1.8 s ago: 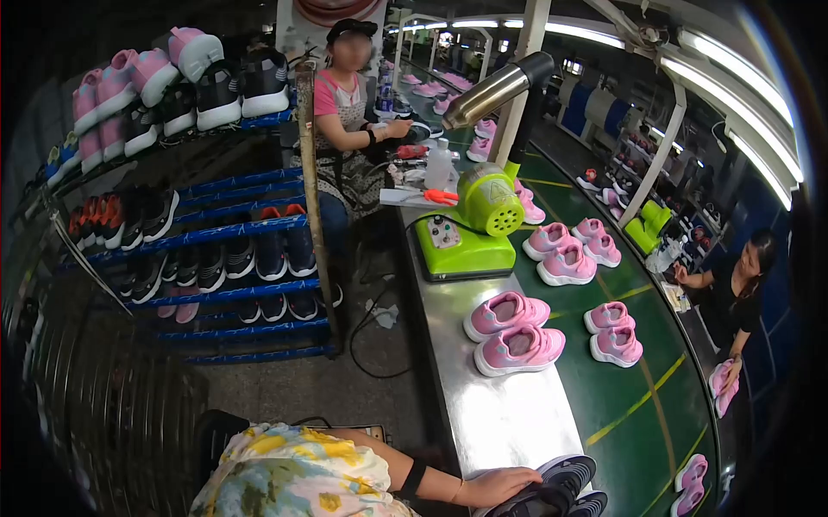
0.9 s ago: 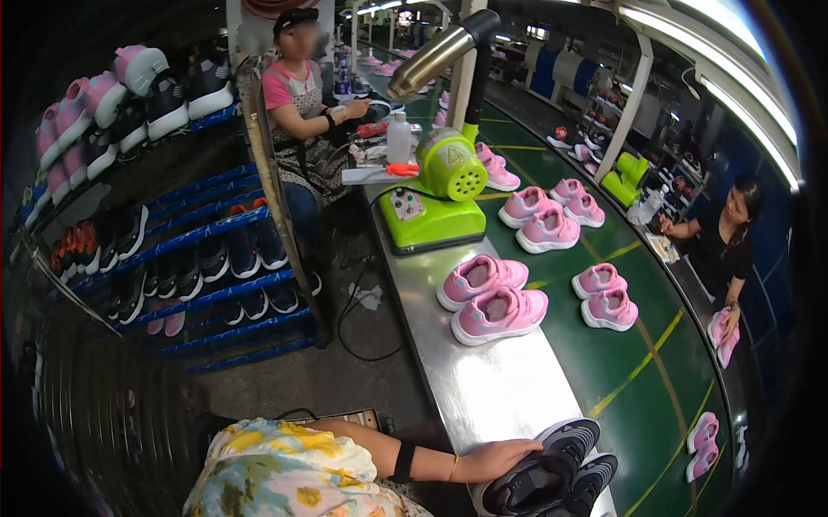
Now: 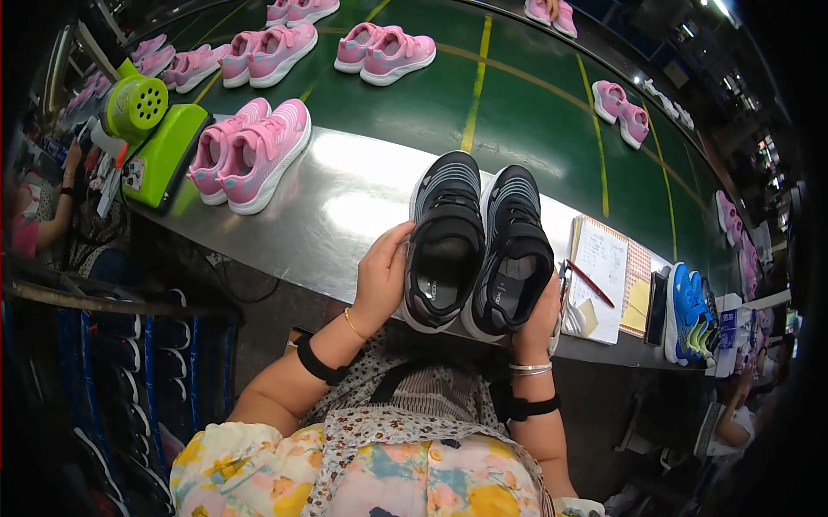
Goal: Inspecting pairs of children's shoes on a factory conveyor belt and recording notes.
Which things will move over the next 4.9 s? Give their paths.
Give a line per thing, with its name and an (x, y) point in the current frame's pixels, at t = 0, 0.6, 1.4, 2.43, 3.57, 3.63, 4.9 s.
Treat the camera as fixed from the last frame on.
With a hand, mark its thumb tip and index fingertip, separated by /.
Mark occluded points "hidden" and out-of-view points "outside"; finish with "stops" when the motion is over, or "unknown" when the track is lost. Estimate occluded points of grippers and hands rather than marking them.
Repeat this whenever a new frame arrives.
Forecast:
black sneaker: (445, 239) (443, 240) (533, 226) (619, 118) stops
black sneaker: (510, 252) (510, 241) (596, 177) (648, 155) stops
pink sneaker: (362, 48) (362, 48) (362, 48) (362, 48) (411, 57) (412, 56) (409, 191)
pink sneaker: (397, 57) (397, 57) (397, 57) (397, 57) (448, 71) (448, 71) (472, 193)
left hand: (401, 247)/(410, 225) (398, 248)/(409, 230) (399, 250)/(408, 240) (418, 252)/(423, 242) (340, 234)/(331, 228) (339, 234)/(331, 228) (265, 199)/(248, 182)
right hand: (538, 277)/(542, 255) (469, 340)/(479, 285) (637, 281)/(597, 230) (485, 180)/(486, 150) (413, 68)/(425, 55) (413, 67)/(427, 58) (447, 260)/(461, 234)

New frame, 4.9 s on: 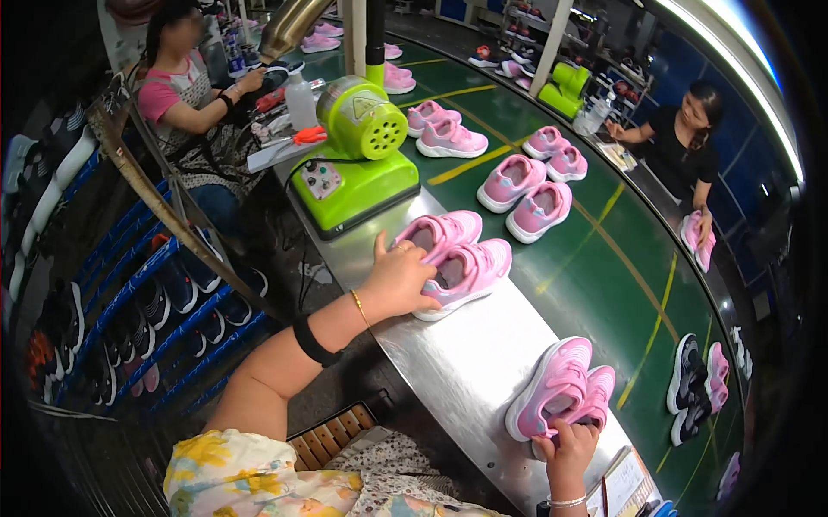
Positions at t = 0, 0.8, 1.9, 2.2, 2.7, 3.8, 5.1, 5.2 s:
pink sneaker: (549, 388) (529, 411) stops
pink sneaker: (582, 407) (559, 434) stops
pair of pink sneakers: (453, 264) (411, 236) stops
left hand: (433, 310)/(426, 284) (466, 385)/(477, 364) (482, 396)/(491, 371) (480, 397)/(487, 372) (480, 399)/(487, 374) (472, 516)/(476, 513) outside outside
right hand: (533, 443)/(555, 431) outside (547, 467)/(549, 464) (538, 459)/(544, 452) (520, 472)/(532, 459) outside (545, 507)/(528, 500) (556, 502)/(541, 496)

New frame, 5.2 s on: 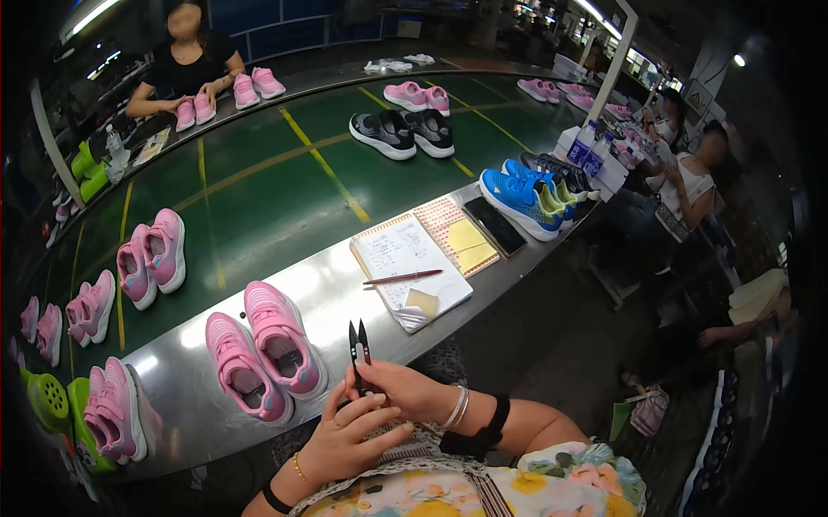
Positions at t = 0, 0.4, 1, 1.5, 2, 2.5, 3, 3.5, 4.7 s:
pink sneaker: (246, 368) (246, 368) (240, 365) (236, 365) (261, 359) (247, 347) (245, 351) (244, 351) (253, 362)
pink sneaker: (285, 339) (285, 339) (281, 338) (300, 329) (322, 323) (311, 311) (314, 312) (308, 316) (310, 335)
black thread snips: (360, 353) (428, 251) (445, 257) stops
left hand: (383, 437)/(402, 430) (208, 397)/(191, 383) (234, 385)/(221, 373) (227, 395)/(226, 372) (262, 396)/(255, 364) (277, 405)/(232, 366) (266, 407)/(220, 369) (264, 405)/(212, 373) (231, 395)/(226, 372)
right hand: (362, 360)/(344, 378) (423, 268)/(439, 256) (281, 352)/(293, 322) (327, 340)/(312, 333) (346, 341)/(324, 333) (342, 366)/(332, 318) (346, 361)/(332, 319) (345, 366)/(326, 329) (338, 340)/(336, 318)

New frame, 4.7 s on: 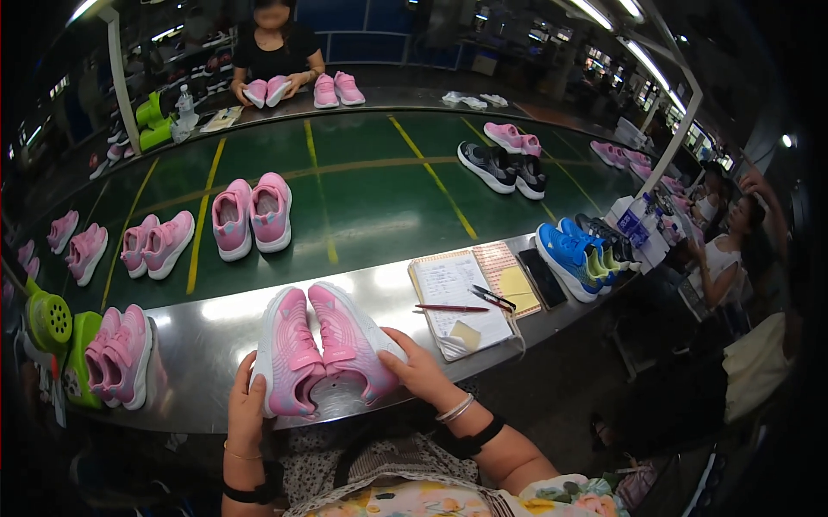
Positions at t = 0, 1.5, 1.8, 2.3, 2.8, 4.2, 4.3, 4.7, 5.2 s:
pink sneaker: (290, 352) (317, 367) (416, 197) (454, 175) stops
pink sneaker: (352, 341) (351, 329) (448, 187) (486, 166) stops
pink sneaker: (233, 220) (233, 220) (233, 220) (233, 220) (233, 220) (256, 326) (239, 336) (247, 337) (251, 339)
pink sneaker: (270, 212) (270, 212) (270, 212) (270, 212) (268, 208) (310, 295) (306, 306) (310, 307) (314, 307)
left hand: (262, 376)/(261, 354) (279, 384)/(278, 378) (286, 385)/(286, 378) (295, 386)/(294, 378) (300, 392)/(297, 386) (288, 388)/(282, 380) (288, 388)/(280, 377) (295, 384)/(283, 371) (290, 383)/(279, 370)
right hand: (381, 352)/(382, 331) (369, 401)/(360, 371) (431, 225)/(433, 189) (390, 331)/(384, 302) (302, 248)/(288, 211) (349, 374)/(331, 352) (350, 392)/(334, 369) (352, 394)/(330, 369) (350, 393)/(327, 366)

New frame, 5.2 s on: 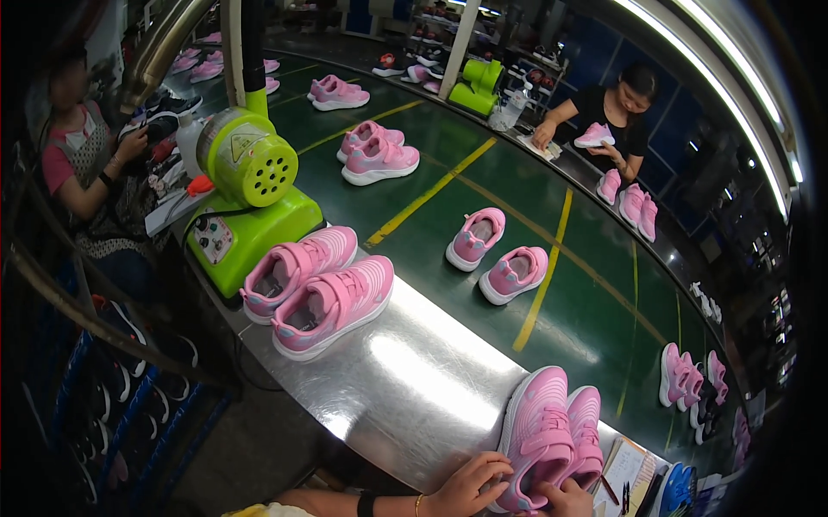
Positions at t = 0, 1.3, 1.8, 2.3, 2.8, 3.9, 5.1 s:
pink sneaker: (533, 439) (525, 437) (513, 434) (508, 431) (502, 425) stops
pink sneaker: (580, 441) (560, 451) (690, 498) hidden (643, 510) (548, 453) (548, 453)
left hand: (508, 484)/(512, 469) (485, 474)/(488, 461) (468, 465)/(472, 453) (459, 455)/(462, 446) (446, 441)/(451, 431) (445, 436)/(451, 427) (439, 436)/(444, 429)
right hand: (530, 515)/(541, 487) (520, 514)/(553, 498) outside outside outside (706, 477)/(718, 468) (709, 470)/(719, 461)

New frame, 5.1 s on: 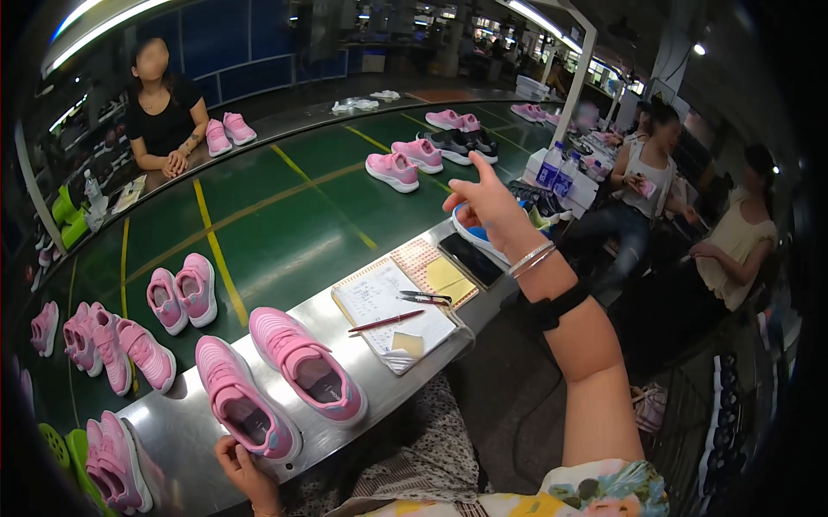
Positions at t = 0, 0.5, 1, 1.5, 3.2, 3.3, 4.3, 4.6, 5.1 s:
pink sneaker: (246, 399) (247, 398) (247, 398) (253, 418) (224, 433) stops
pink sneaker: (308, 364) (308, 364) (310, 372) (322, 372) (308, 383) (308, 381) (294, 373) (287, 369) hidden
pair of pink sneakers: (131, 352) (131, 352) (131, 352) (131, 352) (124, 356) (120, 363) (147, 452) outside hidden
left hand: (239, 447)/(235, 440) (240, 446)/(226, 431) (247, 431)/(223, 409) (252, 447)/(247, 420) (124, 345)/(127, 333) (121, 354)/(126, 342) (209, 460)/(185, 447) (134, 496)/(140, 496) unknown
right hand: (453, 185)/(470, 161) (332, 379)/(328, 356) (324, 394)/(328, 359) (342, 379)/(318, 378) (346, 413)/(339, 368) (345, 412)/(338, 367) (324, 394)/(318, 349) (323, 391)/(318, 347) unknown

